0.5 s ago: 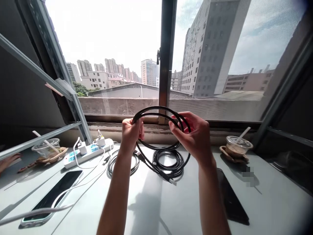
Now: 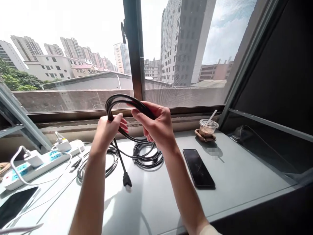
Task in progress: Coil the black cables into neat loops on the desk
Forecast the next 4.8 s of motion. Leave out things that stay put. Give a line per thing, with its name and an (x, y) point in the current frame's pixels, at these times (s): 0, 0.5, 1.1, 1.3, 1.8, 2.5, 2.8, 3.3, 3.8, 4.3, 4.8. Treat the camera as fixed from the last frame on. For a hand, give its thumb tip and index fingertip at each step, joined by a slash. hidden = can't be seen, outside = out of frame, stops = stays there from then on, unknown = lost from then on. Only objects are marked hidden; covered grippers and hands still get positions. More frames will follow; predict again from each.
black cable: (131, 121) (130, 117) (128, 118) (122, 120) (120, 131) (111, 123) (120, 127) (133, 130) (135, 136) (148, 148) (150, 149)
left hand: (123, 114)/(127, 124) (140, 120)/(139, 123) (114, 107)/(107, 110) (107, 109)/(100, 113) (94, 110)/(103, 115) (91, 106)/(93, 102) (107, 108)/(108, 110) (123, 111)/(122, 118) (131, 119)/(125, 128) (141, 142)/(141, 140) (145, 143)/(143, 142)
right hand: (130, 109)/(127, 105) (133, 110)/(129, 105) (138, 106)/(140, 109) (144, 100)/(144, 96) (137, 118)/(136, 113) (128, 119)/(125, 103) (127, 117)/(133, 116) (135, 115)/(137, 103) (147, 130)/(139, 114) (153, 143)/(154, 142) (156, 144)/(159, 142)

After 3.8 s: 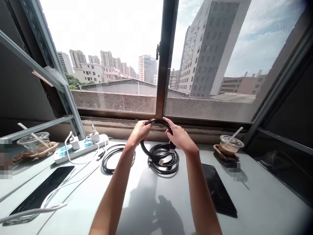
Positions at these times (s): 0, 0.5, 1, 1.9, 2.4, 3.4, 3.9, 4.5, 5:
black cable: (158, 138) (164, 153) stops
left hand: (157, 123)/(151, 130) (158, 146)/(158, 143) (162, 147)/(159, 146) (169, 151)/(168, 144) (167, 145)/(166, 143) (120, 171)/(122, 171) (126, 175)/(129, 178) (145, 204)/(150, 204) (154, 212)/(157, 221)
right hand: (169, 135)/(163, 119) (170, 149)/(171, 148) (172, 151)/(175, 150) (169, 144)/(170, 146) (168, 142)/(170, 148) unknown

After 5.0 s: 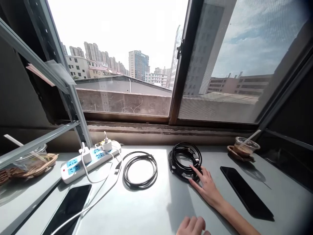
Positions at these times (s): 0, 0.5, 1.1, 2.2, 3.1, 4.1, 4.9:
black cable: (186, 159) (176, 159) (177, 155) (173, 159) (182, 155) (181, 161) (181, 161)
black cable: (140, 170) (140, 170) (140, 170) (140, 170) (140, 170) (139, 146) (191, 125)
right hand: (191, 179)/(190, 167) (189, 177)/(185, 166) (197, 166)/(192, 155) (178, 146)/(177, 146) (192, 168)/(186, 165) (243, 204)/(208, 175) (240, 117)/(215, 117)

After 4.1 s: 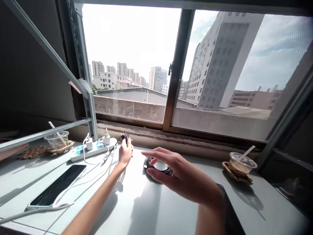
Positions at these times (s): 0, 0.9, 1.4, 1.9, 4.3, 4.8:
black cable: (125, 141) (159, 127) (164, 130) (159, 132) (157, 120) (168, 120)
left hand: (130, 139)/(132, 142) (155, 117)/(154, 120) unknown
right hand: (148, 173)/(139, 155) (183, 121)/(173, 121) (188, 121)/(177, 110) (182, 124)/(170, 119) (170, 125)/(168, 122) (170, 121)/(165, 115)

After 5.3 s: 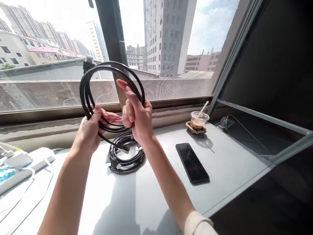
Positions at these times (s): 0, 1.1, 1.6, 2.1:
black cable: (112, 99) (98, 128) (80, 116) (86, 116)
right hand: (120, 91)/(109, 86) (106, 113)/(112, 109) (88, 115)/(100, 128) (91, 107)/(92, 84)

